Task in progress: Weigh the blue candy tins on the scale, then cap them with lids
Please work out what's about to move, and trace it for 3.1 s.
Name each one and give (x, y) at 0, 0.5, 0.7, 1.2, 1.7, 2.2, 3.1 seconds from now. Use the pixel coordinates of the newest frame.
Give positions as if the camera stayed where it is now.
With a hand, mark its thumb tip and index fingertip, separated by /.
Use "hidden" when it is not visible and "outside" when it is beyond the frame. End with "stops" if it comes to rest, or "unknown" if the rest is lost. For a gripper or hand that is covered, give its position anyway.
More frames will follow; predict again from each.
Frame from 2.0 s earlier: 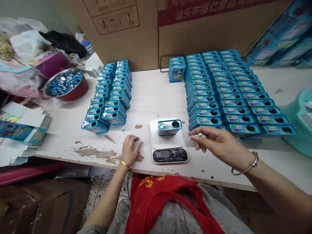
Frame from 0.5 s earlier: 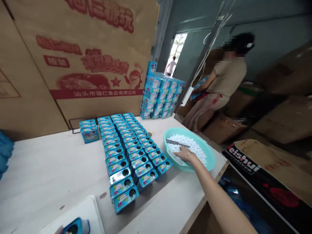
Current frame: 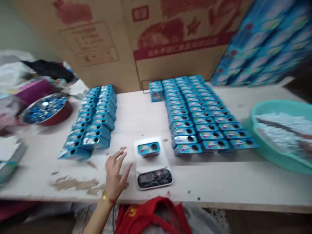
left hand: (129, 165)/(128, 154) (127, 177)/(125, 169) stops

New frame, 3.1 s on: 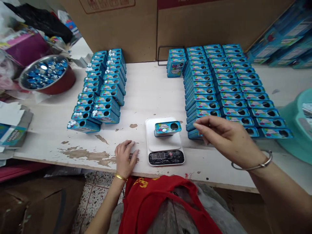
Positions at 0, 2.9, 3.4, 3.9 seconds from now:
blue candy tin: (105, 116) (166, 126) (182, 75) (182, 75)

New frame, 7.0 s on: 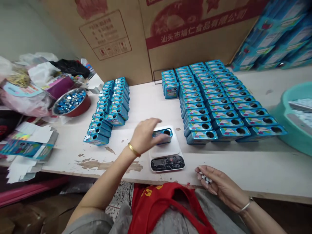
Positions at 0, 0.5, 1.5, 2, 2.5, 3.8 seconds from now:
left hand: (166, 136)/(160, 126) (138, 145)/(137, 146) (145, 147)/(146, 143) (138, 148)/(139, 145) (139, 148)/(140, 146) (141, 149)/(142, 143)
right hand: (200, 168)/(197, 171) (193, 161)/(190, 163) (166, 135)/(163, 132) (174, 126)/(176, 129) (169, 134)/(169, 136) (196, 161)/(198, 164)

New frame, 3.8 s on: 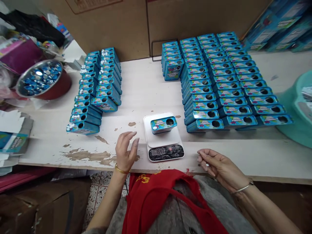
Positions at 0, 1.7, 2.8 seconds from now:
blue candy tin: (104, 104) (102, 105) (164, 123)
left hand: (138, 140)/(138, 134) (104, 110)/(105, 107) (133, 150)/(129, 142)
right hand: (200, 152)/(199, 154) (196, 155)/(189, 152) (197, 156)/(193, 154)

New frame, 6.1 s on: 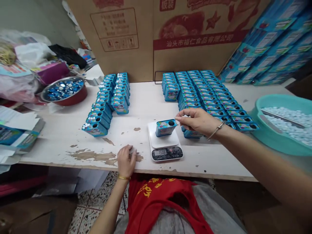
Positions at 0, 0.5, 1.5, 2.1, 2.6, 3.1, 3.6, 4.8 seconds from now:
blue candy tin: (166, 127) (166, 127) (166, 127) (166, 117) (170, 93) (173, 97) stops
blue candy tin: (119, 107) (119, 107) (119, 107) (119, 107) (119, 107) (119, 105) (168, 126) (165, 126)
left hand: (136, 151)/(133, 148) (135, 151)/(133, 148) (136, 150)/(135, 147) (168, 117)/(169, 110) (169, 96)/(169, 86) (122, 109)/(122, 108) (173, 129)/(170, 127) (137, 150)/(134, 145)
right hand: (173, 118)/(176, 121) (169, 121)/(169, 122) (192, 132)/(191, 132) (186, 138)/(184, 146) unknown

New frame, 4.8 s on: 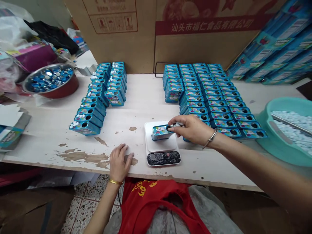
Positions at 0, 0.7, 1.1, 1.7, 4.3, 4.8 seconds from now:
right hand: (170, 129)/(168, 128) (192, 126)/(189, 127) (189, 143)/(187, 144) (177, 144)/(175, 152) unknown

